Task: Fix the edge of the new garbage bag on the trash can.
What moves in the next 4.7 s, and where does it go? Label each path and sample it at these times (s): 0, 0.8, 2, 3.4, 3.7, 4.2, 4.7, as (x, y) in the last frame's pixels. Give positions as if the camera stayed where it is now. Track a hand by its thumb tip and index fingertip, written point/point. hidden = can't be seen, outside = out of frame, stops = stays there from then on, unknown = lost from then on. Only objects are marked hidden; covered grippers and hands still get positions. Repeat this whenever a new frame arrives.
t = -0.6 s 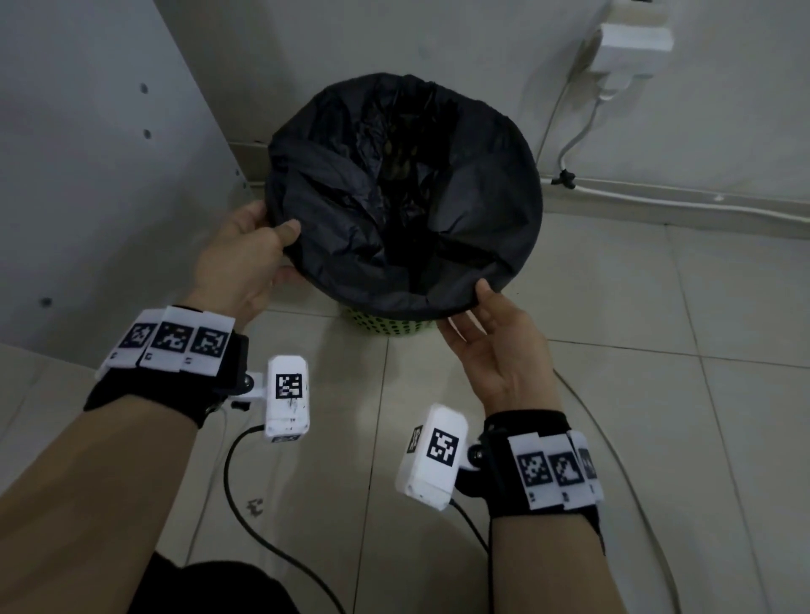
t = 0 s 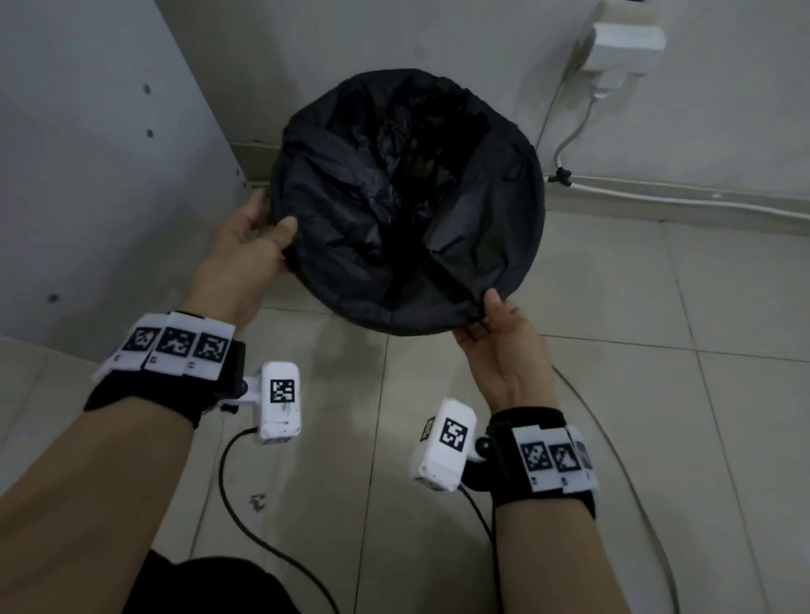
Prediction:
green perforated trash can: (406, 218) (446, 214) (439, 240) (424, 240) (434, 232) stops
black garbage bag: (408, 201) (451, 195) (446, 202) (430, 205) (441, 196) stops
left hand: (296, 217)/(296, 192) (339, 247)/(336, 241) (365, 255)/(350, 245) (334, 230)/(328, 227) (364, 254)/(364, 252) (354, 242)/(349, 240) (348, 248)/(338, 232)
right hand: (481, 297)/(476, 291) (490, 290)/(483, 283) (496, 294)/(488, 281) (475, 278)/(459, 276) (489, 282)/(465, 272) (465, 278)/(460, 271) (490, 278)/(481, 285)

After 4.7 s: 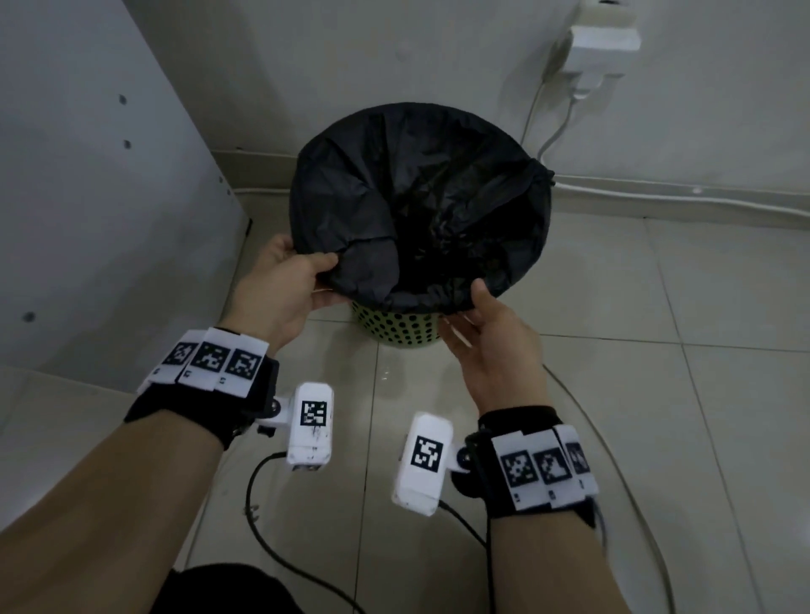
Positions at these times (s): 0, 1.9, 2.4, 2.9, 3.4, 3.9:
green perforated trash can: (416, 241) (502, 368) (494, 351) (368, 254) (366, 260) (359, 225)
black garbage bag: (420, 208) (516, 367) (504, 352) (368, 250) (367, 243) (360, 221)
left hand: (332, 256)/(321, 241) (369, 319)/(391, 271) (353, 309)/(375, 264) (257, 271)/(264, 244) (273, 284)/(264, 274) (206, 322)/(210, 328)
right hand: (476, 283)/(467, 289) (465, 349)/(474, 342) (456, 296)/(468, 284) (495, 139)/(488, 164) (455, 287)/(453, 289) (496, 276)/(504, 315)

